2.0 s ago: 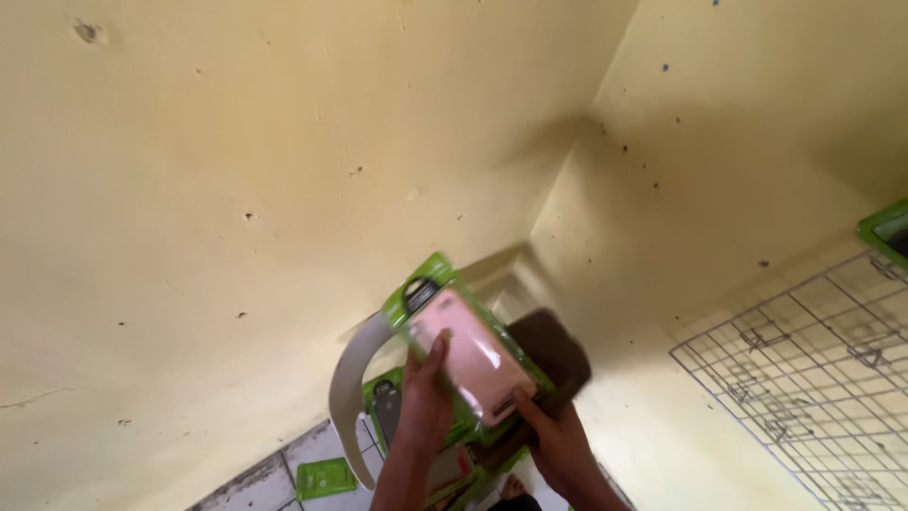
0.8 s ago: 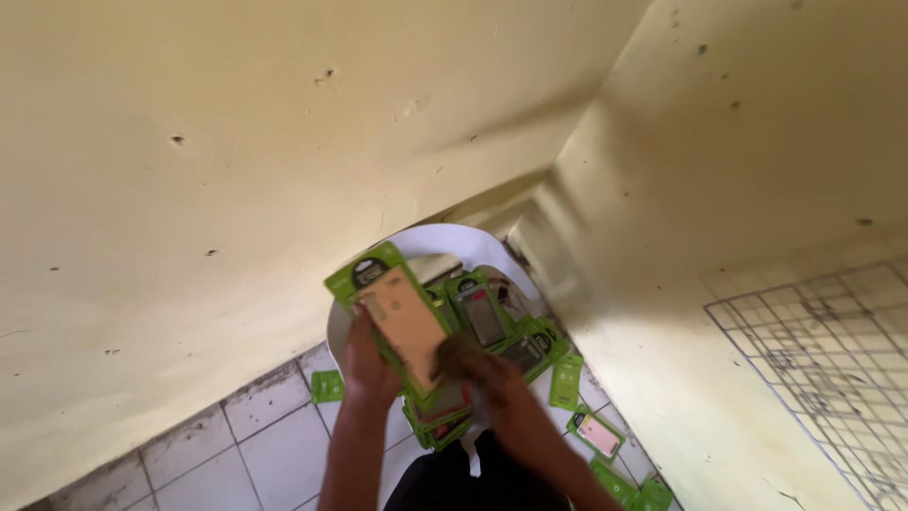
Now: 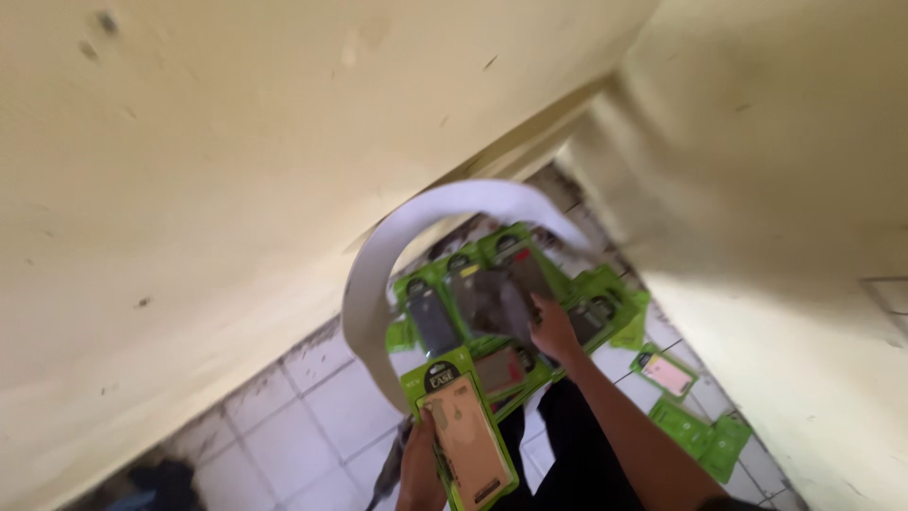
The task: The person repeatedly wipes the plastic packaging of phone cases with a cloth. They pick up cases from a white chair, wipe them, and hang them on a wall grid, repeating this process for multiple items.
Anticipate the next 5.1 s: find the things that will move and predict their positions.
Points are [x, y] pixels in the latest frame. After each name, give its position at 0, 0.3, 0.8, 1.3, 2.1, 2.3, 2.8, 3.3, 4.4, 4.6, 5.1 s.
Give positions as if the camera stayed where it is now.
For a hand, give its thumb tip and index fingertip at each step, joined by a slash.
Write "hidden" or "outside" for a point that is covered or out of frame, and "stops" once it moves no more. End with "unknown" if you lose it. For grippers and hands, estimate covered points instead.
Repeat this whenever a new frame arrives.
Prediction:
dark brown cloth: [499, 305] [520, 321] [520, 321] [520, 321] [520, 321] [520, 321] [520, 321] [520, 321] [533, 319] [582, 351] outside
pink phone case in green package: [463, 433] [542, 432] outside outside outside outside stops
black phone case in green package: [430, 318] [430, 318] [430, 318] [430, 318] [430, 318] [430, 318] [430, 318] [430, 318] [444, 315] [476, 362] outside
left hand: [424, 409]/[451, 401] [517, 391]/[537, 396] outside outside outside outside outside/[745, 494] [491, 374]/[475, 351] [457, 350]/[442, 336] [473, 392]/[454, 352] outside/[679, 481]
right hand: [530, 317]/[536, 291] [620, 379]/[607, 365] outside outside outside outside outside [556, 368]/[563, 350] [552, 329]/[548, 318] [595, 356]/[601, 327] outside

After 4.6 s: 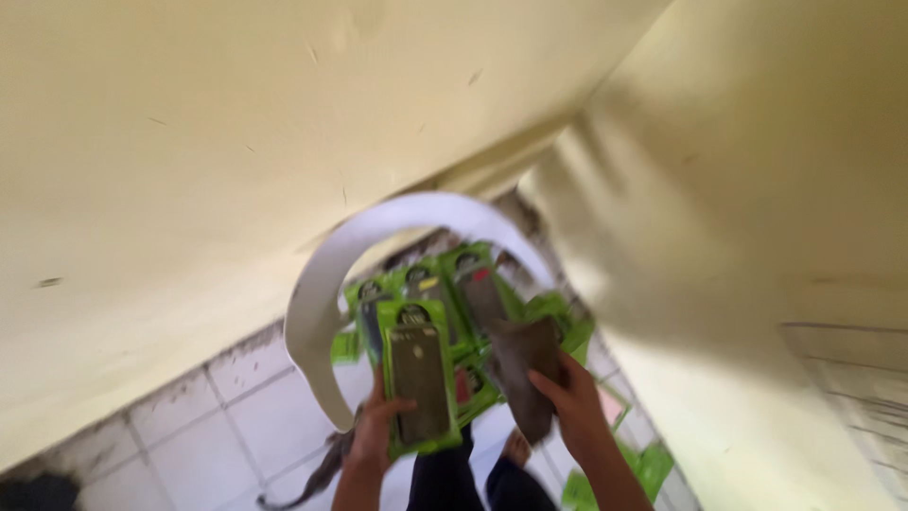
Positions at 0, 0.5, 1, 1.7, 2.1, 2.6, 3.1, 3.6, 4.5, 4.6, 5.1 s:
dark brown cloth: [525, 369] outside outside outside outside outside outside outside [448, 332] stops
black phone case in green package: [417, 376] outside outside outside outside outside outside [478, 452] [434, 424] [453, 417] outside
left hand: [410, 407]/[396, 365] outside/[607, 503] outside outside outside outside outside [449, 452]/[435, 422] [422, 410]/[410, 390] [442, 404]/[432, 383] outside
right hand: [537, 379]/[545, 351] outside outside outside outside outside outside [587, 464]/[590, 485] [503, 360]/[503, 350] [521, 381]/[518, 376] outside

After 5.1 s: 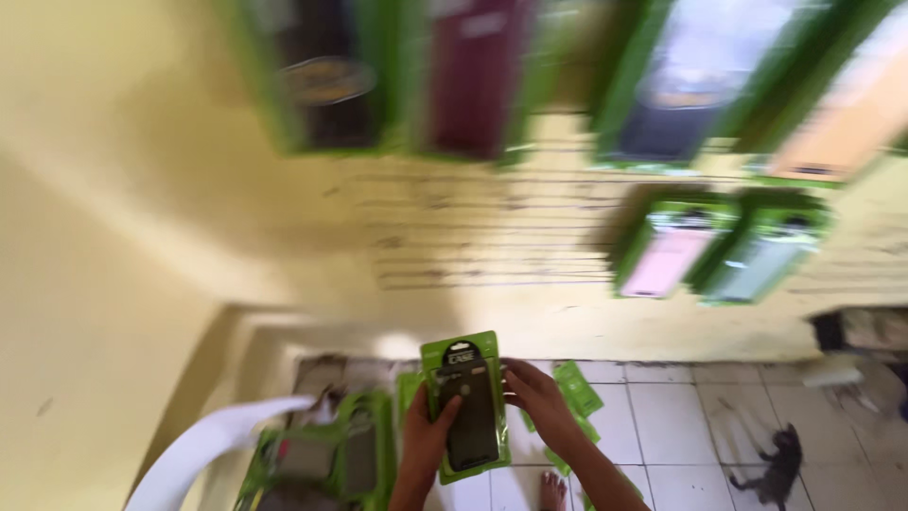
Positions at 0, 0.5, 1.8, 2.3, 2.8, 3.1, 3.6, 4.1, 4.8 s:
dark brown cloth: [291, 501] [291, 501] [291, 501] [291, 501] [291, 501] [291, 501] [298, 467] [353, 422] [340, 425]
black phone case in green package: [465, 407] [675, 342] [648, 271] [636, 267] hidden hidden hidden hidden hidden
dark phone case in green package with yellow sticker: [293, 496] [293, 496] [293, 496] [293, 496] [293, 496] [293, 496] [293, 496] [307, 484] [312, 497]
left hand: [458, 399]/[448, 380] [673, 336]/[645, 283] [640, 310]/[624, 258] [543, 377]/[515, 338] outside outside [336, 487]/[321, 493] [315, 476]/outside outside
right hand: [509, 375]/[500, 361] [704, 335]/[726, 289] [668, 317]/[699, 260] [597, 380]/[610, 333] [404, 450]/[390, 423] [374, 467]/[370, 451] [346, 482]/[318, 451] [381, 413]/[385, 410] [376, 426]/[380, 410]

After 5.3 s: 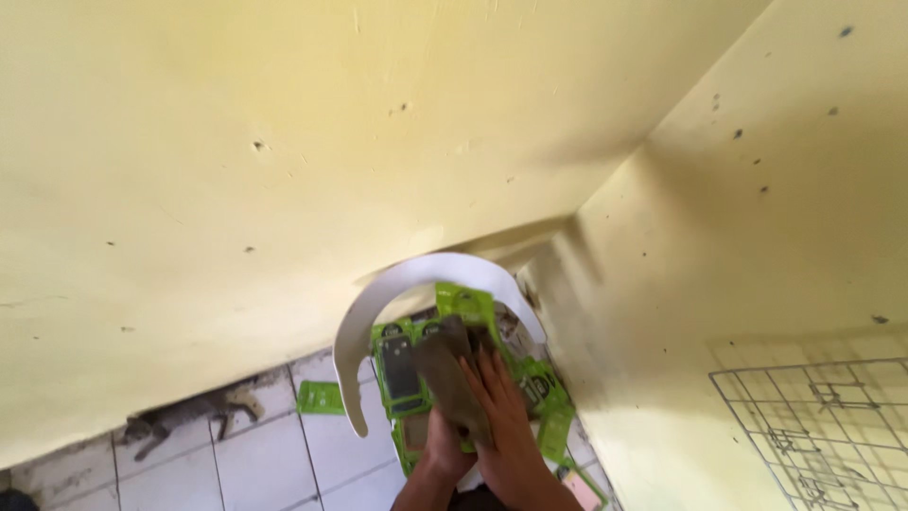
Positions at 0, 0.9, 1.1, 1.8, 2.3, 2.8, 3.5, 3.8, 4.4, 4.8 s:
dark brown cloth: [451, 376] [496, 378] [501, 395] [505, 392] [482, 475] [529, 422] [451, 375] [456, 383] [472, 386] [472, 386]
dark phone case in green package with yellow sticker: [465, 334] [433, 369] [436, 384] [520, 465] [482, 389] [483, 408] [372, 448] [391, 460] outside outside
left hand: [461, 380]/[476, 359] [407, 376]/[389, 346] [417, 387]/[400, 351] [478, 411]/[508, 390] [434, 367]/[474, 357] [474, 431]/[491, 388] [361, 453]/[359, 434] [379, 450]/[378, 435] [570, 484]/[573, 489] outside
right hand: [472, 426]/[462, 364] [488, 430]/[495, 410] [490, 432]/[491, 410] [504, 427]/[493, 369] outside/[484, 469] [550, 401]/[533, 395] [456, 379]/[467, 377] [464, 384]/[471, 364] outside outside

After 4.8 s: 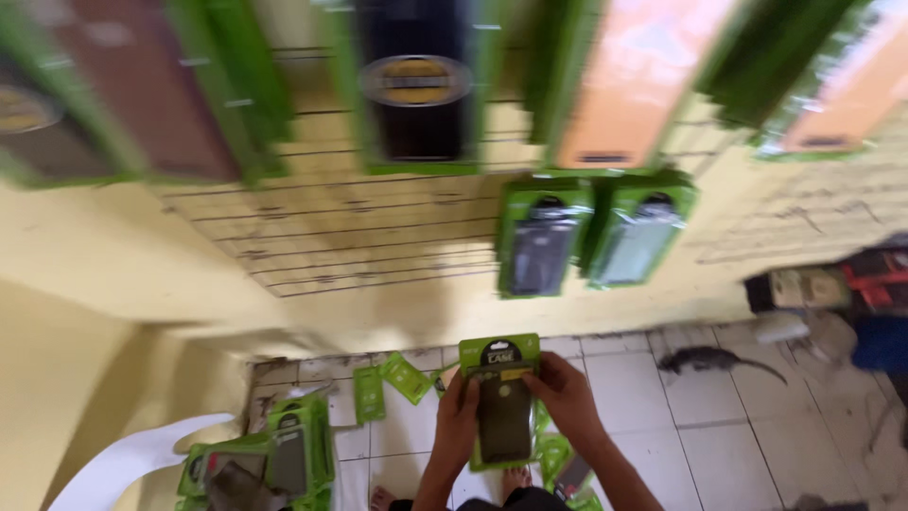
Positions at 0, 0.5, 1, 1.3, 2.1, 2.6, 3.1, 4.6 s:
dark brown cloth: [238, 485] [238, 485] [238, 485] [238, 485] [238, 485] [238, 485] [236, 477] outside
dark phone case in green package with yellow sticker: [502, 403] [527, 314] [516, 276] [522, 261] [561, 239] stops
left hand: [475, 378]/[480, 364] [522, 300]/[515, 257] [510, 252]/[501, 212] [512, 259]/[501, 218] [294, 481]/[271, 475] outside outside outside
right hand: [527, 377]/[525, 361] [569, 287]/[575, 250] [551, 240]/[554, 209] [550, 257]/[557, 217] [336, 423]/[324, 417] [272, 502]/[251, 486] [270, 478]/[259, 471] outside

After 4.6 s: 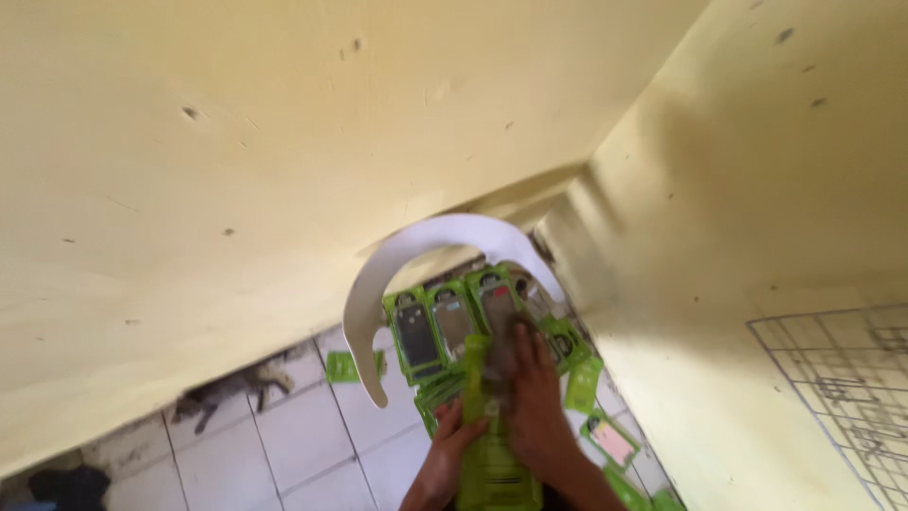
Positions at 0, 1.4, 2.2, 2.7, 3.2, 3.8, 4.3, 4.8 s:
dark brown cloth: [504, 358] [621, 349] [460, 416] [485, 361] [486, 348] stops
red-edged phone case in green package: [490, 426] [441, 399] [419, 338] [454, 417] [478, 417] outside outside outside
left hand: [473, 418]/[477, 391] [403, 365]/[427, 337] [370, 311]/[411, 293] [412, 391]/[445, 380] [449, 393]/[472, 390] outside outside outside
right hand: [513, 399]/[509, 357] [583, 391]/[589, 359] [497, 479]/[469, 423] [491, 373]/[497, 367] [520, 371]/[522, 354] outside outside outside

